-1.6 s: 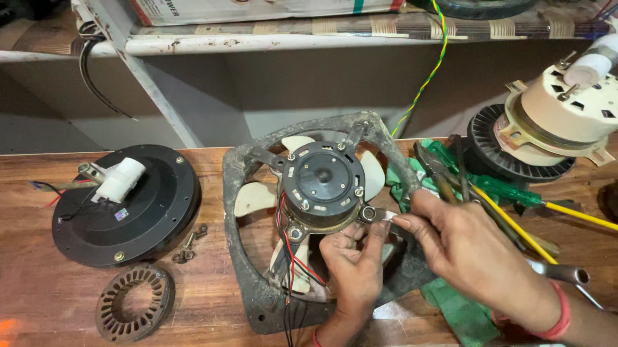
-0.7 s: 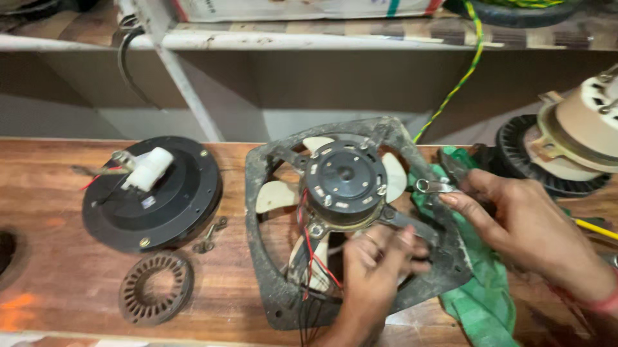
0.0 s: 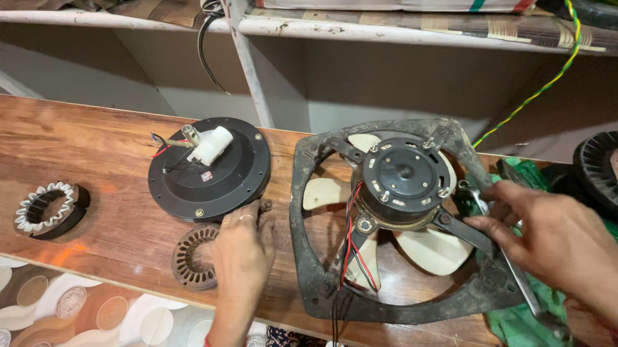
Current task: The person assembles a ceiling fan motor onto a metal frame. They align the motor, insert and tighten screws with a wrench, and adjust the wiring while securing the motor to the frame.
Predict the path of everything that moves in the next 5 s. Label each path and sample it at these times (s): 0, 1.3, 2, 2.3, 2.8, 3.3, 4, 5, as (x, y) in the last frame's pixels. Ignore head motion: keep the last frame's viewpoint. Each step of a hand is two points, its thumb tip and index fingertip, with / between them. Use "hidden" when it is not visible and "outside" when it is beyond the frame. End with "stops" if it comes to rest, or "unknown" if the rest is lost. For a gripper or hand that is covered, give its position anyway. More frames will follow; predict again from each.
silver ring wrench: (506, 258) (538, 272) stops
left hand: (268, 220)/(256, 203) (259, 234)/(257, 195) (337, 233)/(338, 219) (350, 232)/(349, 220) (340, 245)/(348, 228) (340, 252)/(358, 234) (343, 247)/(359, 233) (342, 244)/(361, 230)
right hand: (476, 221)/(491, 197) (505, 192)/(509, 183) (461, 198)/(460, 187) (461, 197)/(462, 194) (400, 242)/(423, 160) (389, 222)/(409, 164) (381, 223)/(415, 166) (377, 222)/(420, 165)

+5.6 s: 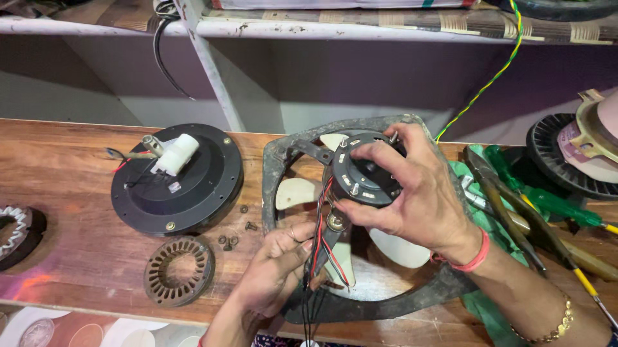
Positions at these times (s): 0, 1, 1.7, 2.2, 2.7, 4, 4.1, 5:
left hand: (313, 246)/(334, 226) (308, 246)/(330, 233) (328, 240)/(332, 227) (309, 231)/(326, 223) (320, 238)/(332, 222) (337, 243)/(339, 223) (337, 242)/(343, 229) (343, 230)/(345, 231)
right hand: (344, 213)/(361, 152) (343, 218)/(358, 157) (344, 218)/(360, 159) (353, 222)/(369, 163) (347, 248)/(339, 235) (362, 245)/(360, 239) (366, 243)/(362, 236) (352, 244)/(352, 238)

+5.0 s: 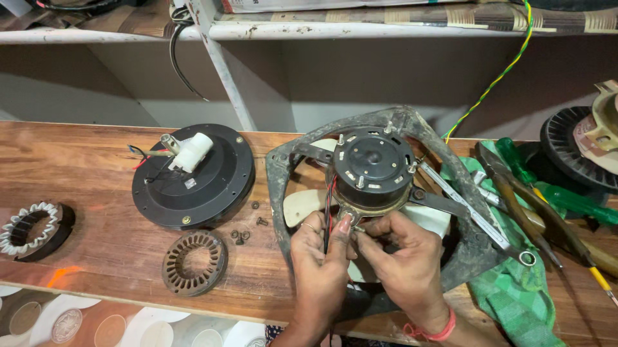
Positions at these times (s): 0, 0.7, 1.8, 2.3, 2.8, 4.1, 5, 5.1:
small dark bolt: hidden hidden (349, 221) (348, 220) (350, 219) (352, 223) (360, 210) (361, 211)
left hand: (348, 221)/(350, 222) (355, 221)/(351, 222) (360, 224)/(344, 223) (357, 225)/(347, 219) (359, 224)/(348, 220) (363, 232)/(363, 226) (370, 218)/(370, 218) (369, 219)/(370, 216)
right hand: (357, 234)/(357, 229) (366, 227)/(368, 226) (360, 229)/(360, 222) (358, 231)/(356, 222) (361, 231)/(362, 222) (396, 246)/(377, 233) (429, 221)/(432, 212) (413, 225)/(416, 211)

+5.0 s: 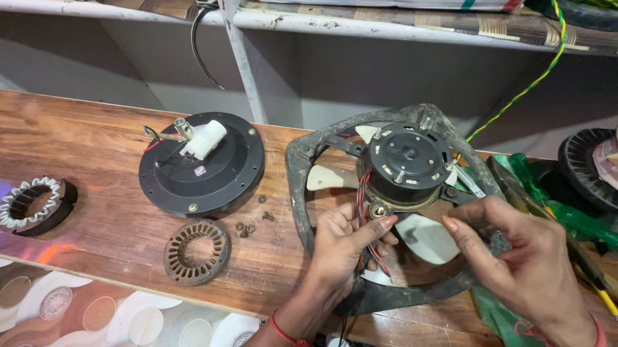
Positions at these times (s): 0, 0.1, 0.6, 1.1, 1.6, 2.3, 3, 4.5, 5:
small metal nut: (250, 228) (250, 228) (250, 228) hidden hidden (385, 200) hidden (378, 205) (379, 204)
left hand: (389, 219)/(389, 218) (389, 220)/(388, 216) (335, 211)/(380, 199) (391, 220)/(382, 209) (387, 214)/(381, 208) (390, 216)/(384, 210) (388, 225)/(384, 208) (382, 228)/(372, 207) (384, 228)/(378, 210)
right hand: (452, 226)/(454, 217) (439, 229)/(442, 215) (290, 249)/(294, 227) (242, 243)/(251, 239) (237, 243)/(247, 241) (405, 206)/(393, 190) (393, 218)/(372, 204) (378, 223)/(396, 198) (386, 221)/(379, 194)

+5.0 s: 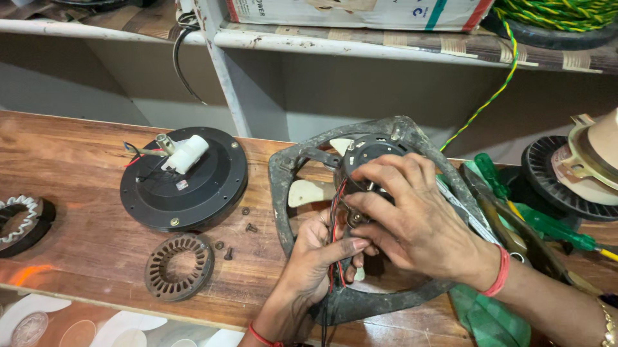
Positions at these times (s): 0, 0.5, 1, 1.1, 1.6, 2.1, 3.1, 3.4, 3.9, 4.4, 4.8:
gray metal fan frame with black motor and white blades: (377, 207) (378, 208) (379, 209) (379, 211) (379, 210) (379, 211) (379, 213) (378, 214) (377, 210) (390, 203) (391, 204)
right hand: (362, 235)/(355, 208) (358, 253)/(377, 219) (358, 252)/(373, 216) (360, 254)/(380, 224) (359, 255)/(372, 217) (361, 258)/(374, 224) (370, 236)/(358, 218) (363, 241)/(354, 219) (363, 238)/(351, 212) (374, 245)/(357, 225) (374, 248)/(361, 219)

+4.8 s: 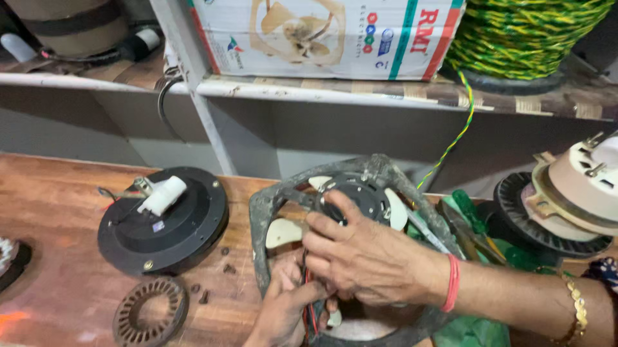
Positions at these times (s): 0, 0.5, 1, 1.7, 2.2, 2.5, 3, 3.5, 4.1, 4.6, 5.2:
white cylindrical capacitor with wires: hidden hidden hidden (378, 306) (352, 303) stops
small dark bolt: (229, 268) (229, 268) (229, 268) (229, 268) (229, 268) (230, 266) (233, 263) (333, 193) (291, 224) (287, 197) hidden
left hand: (333, 281)/(331, 262) (310, 334)/(269, 288) outside/(284, 337) (382, 311)/(357, 285) (288, 332)/(268, 343) (232, 296)/(233, 261) (231, 272)/(238, 247) (325, 190)/(322, 172) (289, 217)/(285, 197) (296, 202)/(275, 168) (285, 219)/(290, 208)
right hand: (342, 289)/(327, 259) (393, 268)/(388, 221) (405, 312)/(388, 265) (401, 321)/(407, 290) (382, 339)/(388, 314) (370, 314)/(374, 293) (411, 289)/(416, 251) (341, 219)/(347, 190) (422, 234)/(424, 188) (285, 195)/(286, 183) (294, 183)/(299, 184)

